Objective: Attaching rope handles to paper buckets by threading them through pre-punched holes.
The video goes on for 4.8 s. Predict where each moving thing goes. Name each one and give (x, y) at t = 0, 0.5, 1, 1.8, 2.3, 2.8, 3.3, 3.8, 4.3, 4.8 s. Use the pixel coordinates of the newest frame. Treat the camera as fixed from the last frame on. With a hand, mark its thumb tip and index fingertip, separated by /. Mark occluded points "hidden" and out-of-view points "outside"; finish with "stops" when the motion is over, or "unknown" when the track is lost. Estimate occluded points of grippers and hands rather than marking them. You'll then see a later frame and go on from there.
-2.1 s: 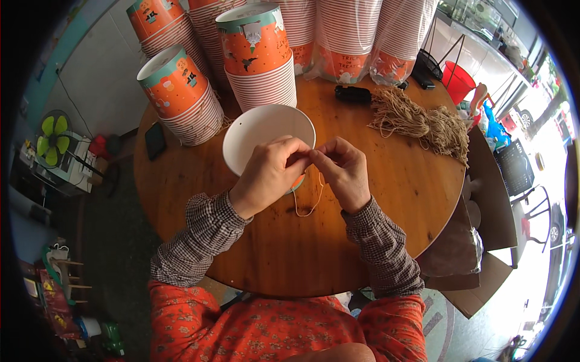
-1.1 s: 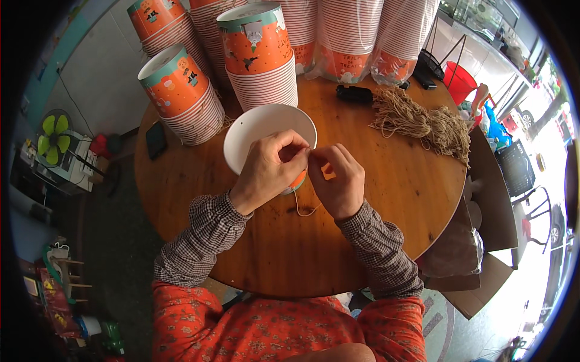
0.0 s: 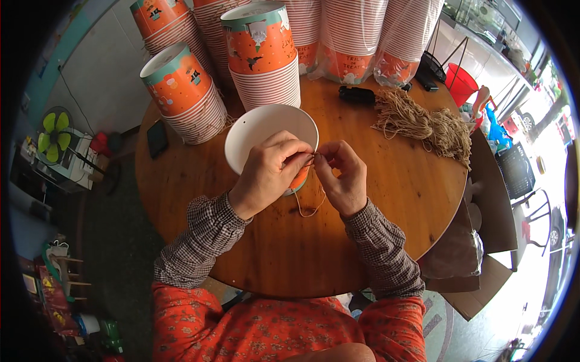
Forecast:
orange paper bucket with white inside: (272, 148) (273, 148) (272, 152) (269, 150) (271, 149) (276, 148) (291, 148) (272, 143) stops
thin twine rope handle: (316, 208) (319, 207) (318, 204) (321, 190) (321, 196) (320, 197) (344, 167) (327, 153) (347, 158) (339, 150)
left hand: (304, 155)/(307, 149) (307, 153)/(308, 156) (302, 144)/(310, 150) (299, 158)/(298, 155) (311, 163)/(314, 155) (306, 167)/(306, 162) (284, 186)/(288, 180) (224, 159)/(232, 142) (351, 164)/(348, 151) (331, 141)/(331, 138)
right hand: (317, 158)/(319, 153) (314, 160)/(316, 153) (314, 159)/(317, 147) (328, 148)/(328, 146) (327, 151)/(326, 150) (321, 166)/(322, 150) (380, 157)/(385, 141) (384, 139)/(381, 133) (355, 152)/(356, 149) (356, 152)/(357, 147)

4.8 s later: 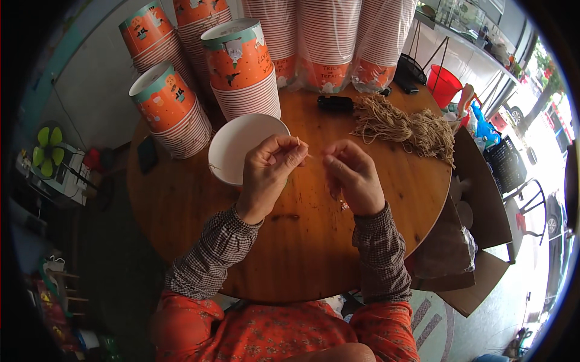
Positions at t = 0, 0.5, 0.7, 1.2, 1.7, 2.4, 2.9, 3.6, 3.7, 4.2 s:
orange paper bucket with white inside: (249, 153) (249, 153) (249, 153) (248, 157) (242, 165) (250, 166) (247, 167) (247, 167) (247, 168) (254, 170)
thin twine rope handle: (311, 157) (303, 174) (297, 182) (301, 176) (283, 173) (282, 176) (280, 190) (289, 194) (289, 194) (295, 179)
left hand: (302, 149)/(303, 146) (302, 157)/(304, 157) (296, 155)/(303, 156) (274, 178)/(272, 165) (271, 187)/(268, 169) (270, 186)/(273, 166) (275, 170)/(270, 172) (285, 165)/(281, 161) (288, 167)/(286, 161) (288, 165)/(289, 165)
right hand: (328, 157)/(329, 152) (310, 162)/(308, 164) (311, 160)/(310, 166) (318, 152)/(318, 155) (293, 172)/(290, 172) (288, 175)/(286, 175) (286, 177)/(286, 177) (295, 171)/(296, 168) (292, 172)/(292, 170) (302, 171)/(304, 166)

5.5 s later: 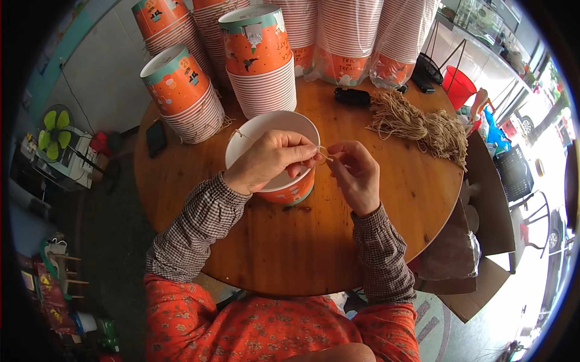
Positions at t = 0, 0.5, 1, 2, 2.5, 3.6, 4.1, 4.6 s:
left hand: (313, 151)/(317, 160) (318, 159)/(319, 157) (317, 153)/(317, 156) (317, 159)/(322, 161) (316, 155)/(317, 155) (312, 152)/(318, 155) (317, 160)/(321, 161) (316, 165)/(316, 162)
right hand: (326, 161)/(330, 155) (335, 159)/(338, 155) (339, 160)/(341, 154) (325, 160)/(324, 158) (324, 166)/(326, 161) (324, 163)/(327, 155) (334, 158)/(335, 155) (344, 154)/(343, 154)

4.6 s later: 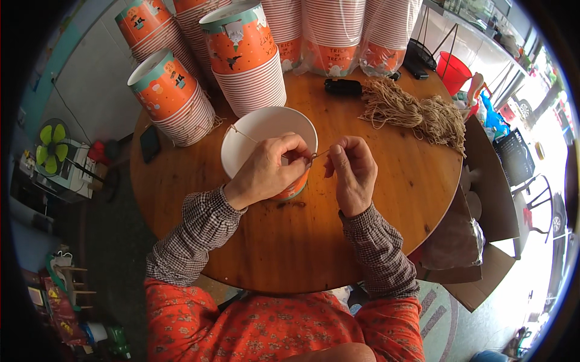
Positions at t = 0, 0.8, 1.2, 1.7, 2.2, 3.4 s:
orange paper bucket with white inside: (270, 152) (269, 149) (261, 156) (269, 174) (266, 180) (283, 181)
thin twine rope handle: (316, 155) (253, 150) (258, 146) (278, 155) (273, 197) (291, 176)
left hand: (306, 160)/(306, 157) (303, 181)/(309, 162) (271, 194)/(289, 191) (248, 216)/(263, 217) (272, 218)/(269, 204) (279, 228)/(277, 225)
right hand: (334, 147)/(333, 147) (323, 166)/(319, 172) (295, 185)/(273, 168) (271, 191)/(262, 184) (270, 197)/(266, 190) (307, 134)/(309, 129)

